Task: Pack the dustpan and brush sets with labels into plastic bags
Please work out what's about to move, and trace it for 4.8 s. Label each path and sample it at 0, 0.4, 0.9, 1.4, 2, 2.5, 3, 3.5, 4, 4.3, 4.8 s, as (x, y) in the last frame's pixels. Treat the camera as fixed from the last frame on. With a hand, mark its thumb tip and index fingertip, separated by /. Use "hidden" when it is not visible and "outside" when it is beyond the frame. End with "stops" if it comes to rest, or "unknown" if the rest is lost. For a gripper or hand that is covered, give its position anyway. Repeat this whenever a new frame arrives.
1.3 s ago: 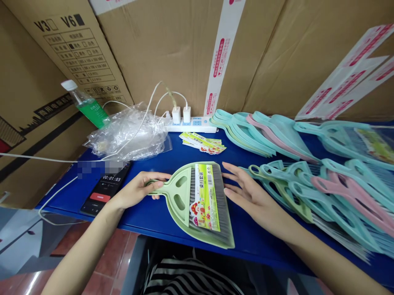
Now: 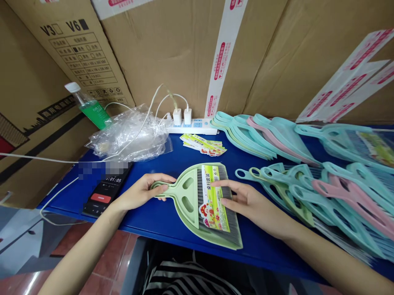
green dustpan and brush set with label: (204, 202) (215, 201) (215, 195) (219, 189) (234, 181) (235, 188) (236, 188) (230, 197) (228, 198) (227, 196) (222, 197)
clear plastic bag: hidden hidden hidden (144, 141) (156, 165) (156, 186) (146, 191) (152, 188) (176, 185) (190, 186) (193, 194)
left hand: (171, 189)/(176, 184) (167, 175)/(173, 175) (154, 148)/(158, 134) (153, 152)/(162, 147) (169, 192)/(178, 193) (180, 210)/(187, 208) (163, 192)/(169, 184) (153, 194)/(161, 185) (183, 186)/(189, 177) (172, 175)/(176, 172) (168, 179)/(170, 177)
right hand: (217, 198)/(205, 186) (230, 196)/(215, 181) (234, 191)/(219, 177) (238, 185)/(225, 171) (251, 180)/(238, 167) (256, 186)/(240, 171) (263, 188)/(245, 168) (253, 195)/(235, 177) (250, 195)/(233, 178) (250, 194)/(233, 178) (244, 195)/(228, 179)

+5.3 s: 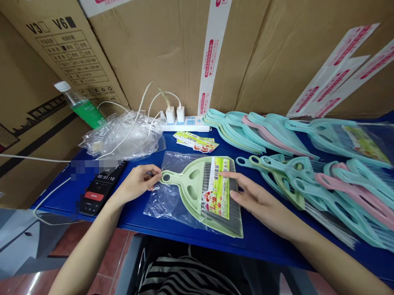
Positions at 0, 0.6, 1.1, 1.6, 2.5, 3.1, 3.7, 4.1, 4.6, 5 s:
green dustpan and brush set with label: (206, 192) (193, 188) (193, 190) (193, 189) (183, 188) (185, 185) (193, 173) stops
clear plastic bag: (185, 190) (189, 192) (191, 192) (190, 192) (188, 195) (191, 199) (196, 188) (195, 185) stops
left hand: (164, 176)/(162, 179) (155, 172)/(153, 176) (156, 171)/(154, 174) (155, 170)/(154, 174) (146, 166)/(150, 165) (193, 237)/(200, 233) (172, 209)/(177, 213) (165, 199)/(171, 208) (162, 194)/(167, 203) (157, 204)/(173, 202)
right hand: (229, 188)/(214, 173) (226, 189)/(211, 177) (211, 190)/(206, 177) (222, 190)/(214, 173) (223, 186)/(215, 173) (233, 176)/(213, 174) (243, 196)/(228, 196) (229, 187)/(223, 188) (227, 190)/(224, 196) (232, 192)/(222, 196)

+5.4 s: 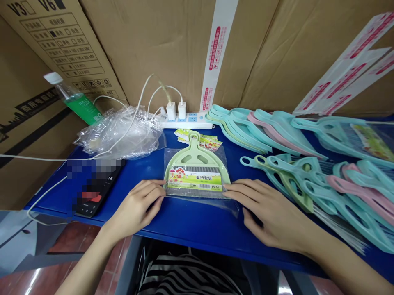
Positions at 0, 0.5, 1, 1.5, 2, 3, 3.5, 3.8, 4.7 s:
left hand: (162, 197)/(167, 201) (172, 190)/(174, 192) (173, 183)/(172, 186) (167, 178)/(168, 185) (168, 177)/(176, 178) (164, 180)/(173, 180) (165, 179)/(169, 180) (165, 179)/(168, 182) (164, 183)/(167, 186)
right hand: (241, 203)/(222, 196) (229, 193)/(223, 197) (230, 186)/(230, 193) (230, 184)/(220, 181) (224, 185)/(201, 181) (228, 186)/(213, 183) (232, 186)/(220, 183) (232, 186)/(220, 182) (230, 184)/(223, 188)

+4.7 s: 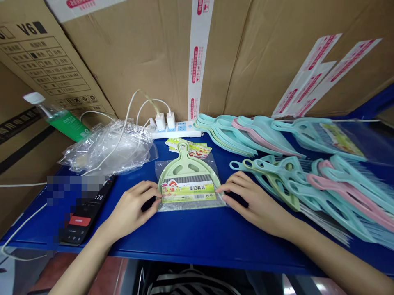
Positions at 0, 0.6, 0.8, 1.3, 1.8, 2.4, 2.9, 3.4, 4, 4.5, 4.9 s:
green dustpan and brush set with label: (188, 179) (188, 180) (189, 181) (190, 183) (190, 187) (192, 189) (190, 187) stops
clear plastic bag: (188, 183) (188, 183) (189, 184) (190, 186) (191, 192) stops
left hand: (158, 198)/(161, 201) (158, 200)/(167, 197) (159, 200)/(169, 196) (161, 200)/(167, 199) (166, 209)/(167, 216) (164, 206)/(167, 213) (179, 217)/(189, 215) (180, 206)/(189, 199) (167, 209)/(178, 202) (164, 212)/(170, 204) (162, 209)/(169, 204)
right hand: (222, 193)/(217, 197) (224, 192)/(220, 191) (223, 191)/(216, 181) (224, 193)/(211, 179) (221, 195)/(219, 167) (226, 196)/(215, 167) (209, 205)/(199, 201) (206, 203)/(198, 204) (223, 201)/(208, 200) (225, 199)/(221, 202) (226, 198)/(224, 202)

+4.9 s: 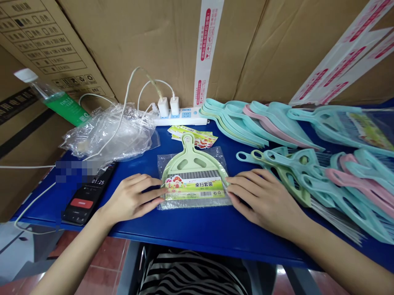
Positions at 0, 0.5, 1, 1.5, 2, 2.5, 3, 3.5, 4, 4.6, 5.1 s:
left hand: (162, 197)/(169, 192) (160, 200)/(167, 196) (179, 206)/(184, 203) (184, 199)/(188, 195) (176, 197)/(187, 195) (171, 197)/(178, 197) (157, 195)/(166, 196) (170, 194)/(168, 199) (180, 198)/(190, 193) (165, 196)/(182, 192) (158, 194)/(175, 191)
right hand: (230, 188)/(226, 193) (229, 194)/(224, 197) (211, 205)/(204, 202) (203, 196)/(200, 198) (213, 193)/(208, 197) (223, 193)/(216, 197) (228, 193)/(224, 199) (209, 204)/(200, 192) (202, 202)/(196, 192) (216, 199)/(208, 197) (227, 196)/(217, 197)

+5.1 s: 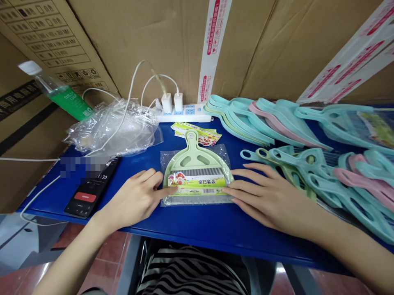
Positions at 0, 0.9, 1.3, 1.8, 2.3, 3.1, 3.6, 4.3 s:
left hand: (161, 190)/(178, 187) (167, 200)/(172, 196) (185, 206)/(186, 189) (188, 204)/(193, 188) (170, 201)/(176, 189) (187, 210)/(187, 191) (176, 207)/(184, 193) (160, 205)/(172, 203)
right hand: (231, 194)/(220, 195) (221, 201)/(212, 190) (202, 210)/(200, 191) (197, 211)/(199, 190) (219, 202)/(214, 191) (204, 214)/(207, 190) (212, 212)/(208, 192) (237, 198)/(229, 187)

